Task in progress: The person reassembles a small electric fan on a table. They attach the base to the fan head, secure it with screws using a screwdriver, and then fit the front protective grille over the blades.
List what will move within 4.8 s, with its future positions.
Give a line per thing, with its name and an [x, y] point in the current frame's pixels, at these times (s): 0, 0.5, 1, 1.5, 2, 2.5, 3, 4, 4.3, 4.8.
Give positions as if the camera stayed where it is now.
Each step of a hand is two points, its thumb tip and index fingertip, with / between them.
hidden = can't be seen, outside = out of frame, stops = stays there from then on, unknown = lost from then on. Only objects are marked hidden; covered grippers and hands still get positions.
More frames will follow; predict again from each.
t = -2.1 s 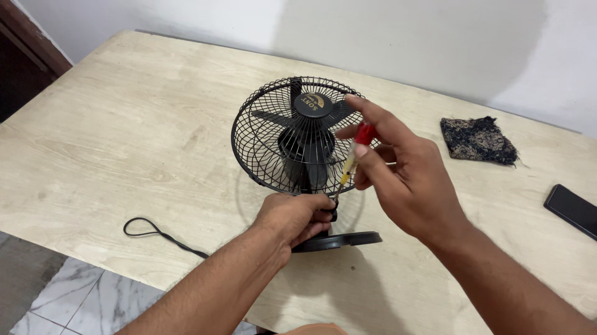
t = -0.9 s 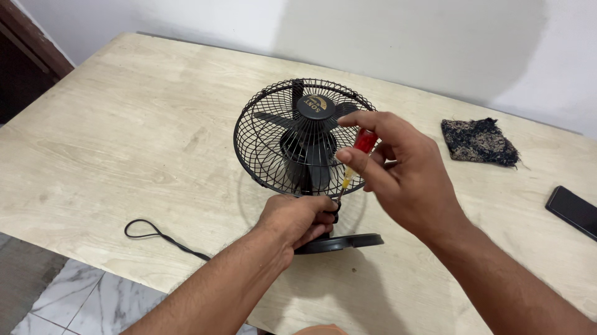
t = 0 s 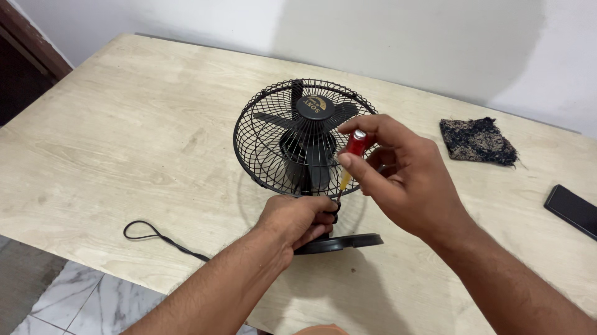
red and yellow screwdriver: [350, 163] [347, 162] [349, 162] [348, 162] [350, 163] [352, 162] [345, 162] [353, 159] [346, 164] [478, 221]
right hand: [345, 160]/[343, 126] [341, 163]/[337, 126] [349, 160]/[336, 126] [333, 166]/[346, 134] [347, 172]/[348, 148] [341, 173]/[335, 154] [343, 178]/[336, 161] [345, 179]/[338, 162] [334, 182]/[342, 168] [470, 215]/[462, 211]

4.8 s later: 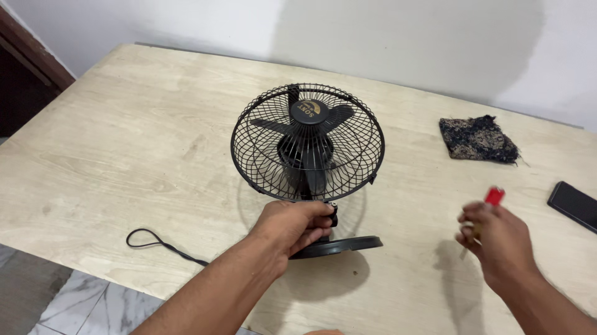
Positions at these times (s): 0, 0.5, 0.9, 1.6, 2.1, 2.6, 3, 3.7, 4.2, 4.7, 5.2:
red and yellow screwdriver: [481, 220] [518, 256] [517, 262] [475, 213] [388, 191] [356, 193] [351, 195] [342, 205] [337, 203] [332, 199] [365, 163]
long thin metal screw: hidden hidden [495, 256] [449, 206] [360, 190] [332, 198] [328, 204] hidden hidden hidden [327, 207]
left hand: [327, 209]/[326, 216] [327, 208]/[326, 214] [323, 207]/[322, 213] [327, 208]/[326, 214] [320, 205]/[330, 215] stops
right hand: [473, 214]/[465, 210] [512, 252]/[504, 250] [490, 262]/[503, 262] [452, 216]/[453, 212] [361, 197]/[361, 193] [334, 200]/[343, 194] [334, 203]/[337, 192] [336, 215]/[331, 203] [339, 213]/[332, 201] [331, 207]/[334, 199] [355, 156]/[360, 145]

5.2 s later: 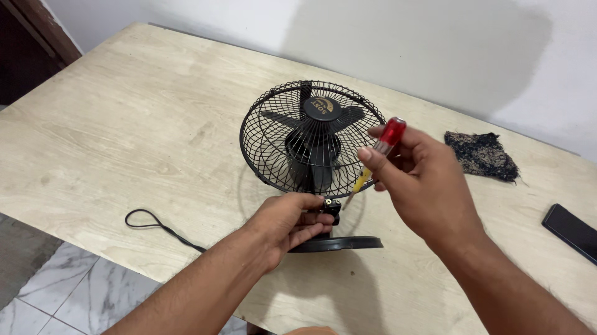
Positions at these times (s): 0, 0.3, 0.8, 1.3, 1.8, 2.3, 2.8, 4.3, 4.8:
red and yellow screwdriver: [373, 160] [355, 161] [348, 165] [335, 166] [342, 163] [337, 158] [336, 163] [340, 165] [342, 167]
right hand: [365, 152]/[370, 143] [342, 162]/[362, 157] [337, 173]/[351, 152] [317, 173]/[340, 149] [328, 168]/[332, 135] [320, 162]/[337, 143] [321, 164]/[322, 133] [312, 170]/[340, 154] [328, 180]/[341, 166]

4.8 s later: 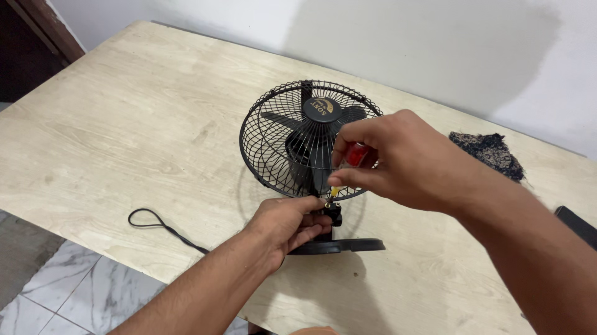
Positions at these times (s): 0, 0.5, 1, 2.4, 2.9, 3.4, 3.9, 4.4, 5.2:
small black electric fan: [313, 165] [316, 164] [351, 175] [374, 198] [380, 199] [379, 199] [367, 192] [372, 195] [377, 189]
red and yellow screwdriver: [346, 170] [364, 171] [411, 199] [396, 268] [412, 271] [398, 260] [392, 260] [396, 257] [395, 244]
left hand: [319, 202]/[325, 211] [317, 197]/[329, 208] [350, 210]/[349, 219] [350, 241]/[355, 240] [350, 248]/[358, 242] [355, 243]/[359, 236] [355, 253]/[351, 255] [331, 234]/[355, 249] [346, 227]/[359, 237]
right hand: [331, 184]/[344, 170] [344, 177]/[370, 180] [399, 199]/[403, 199] [396, 264]/[394, 265] [395, 272]/[392, 259] [404, 259]/[402, 270] [398, 270]/[391, 258] [398, 266]/[388, 244] [400, 238]/[395, 247]

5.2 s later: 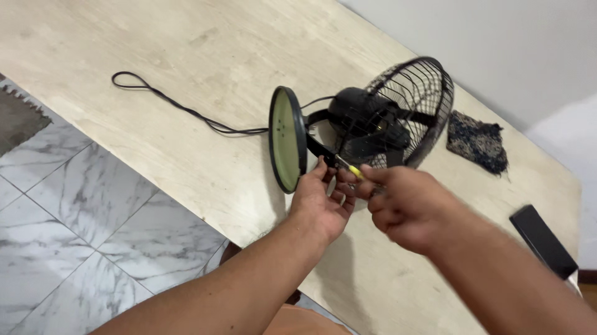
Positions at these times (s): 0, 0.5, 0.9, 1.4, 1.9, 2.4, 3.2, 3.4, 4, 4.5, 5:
red and yellow screwdriver: [362, 177] [352, 160] [353, 173] [343, 163] [337, 158] [364, 184] [361, 170] [363, 171] [347, 163] [363, 188] [346, 176]
left hand: [321, 157]/[331, 168] [327, 160]/[331, 154] [323, 162]/[329, 160] [313, 143]/[326, 156] [314, 145]/[327, 157] [316, 145]/[329, 157] [328, 156]/[331, 148] [326, 152]/[332, 148] [318, 146]/[333, 155] [316, 153]/[325, 156] [316, 149]/[327, 165]
right hand: [368, 171]/[361, 181] [368, 180]/[362, 165] [360, 168]/[346, 166] [349, 174]/[357, 182] [340, 161]/[340, 185] [354, 171]/[354, 194] [360, 178]/[355, 166] [360, 175]/[354, 163] [354, 171]/[347, 177] [357, 171]/[339, 177] [348, 174]/[349, 196]

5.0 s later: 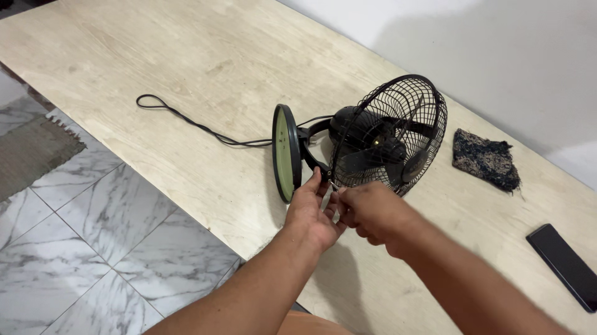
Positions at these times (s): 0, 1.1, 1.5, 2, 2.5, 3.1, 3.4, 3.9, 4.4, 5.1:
red and yellow screwdriver: [341, 193] [358, 212] [357, 208] [348, 192] [364, 205] [361, 208] [354, 190] [350, 189] [376, 190] [356, 172]
right hand: [344, 190]/[345, 212] [360, 200]/[344, 213] [358, 197]/[344, 211] [349, 194]/[348, 200] [365, 194]/[351, 202] [363, 187]/[348, 212] [350, 194]/[357, 199] [357, 195]/[358, 199] [353, 189]/[359, 207] [336, 174]/[336, 186]

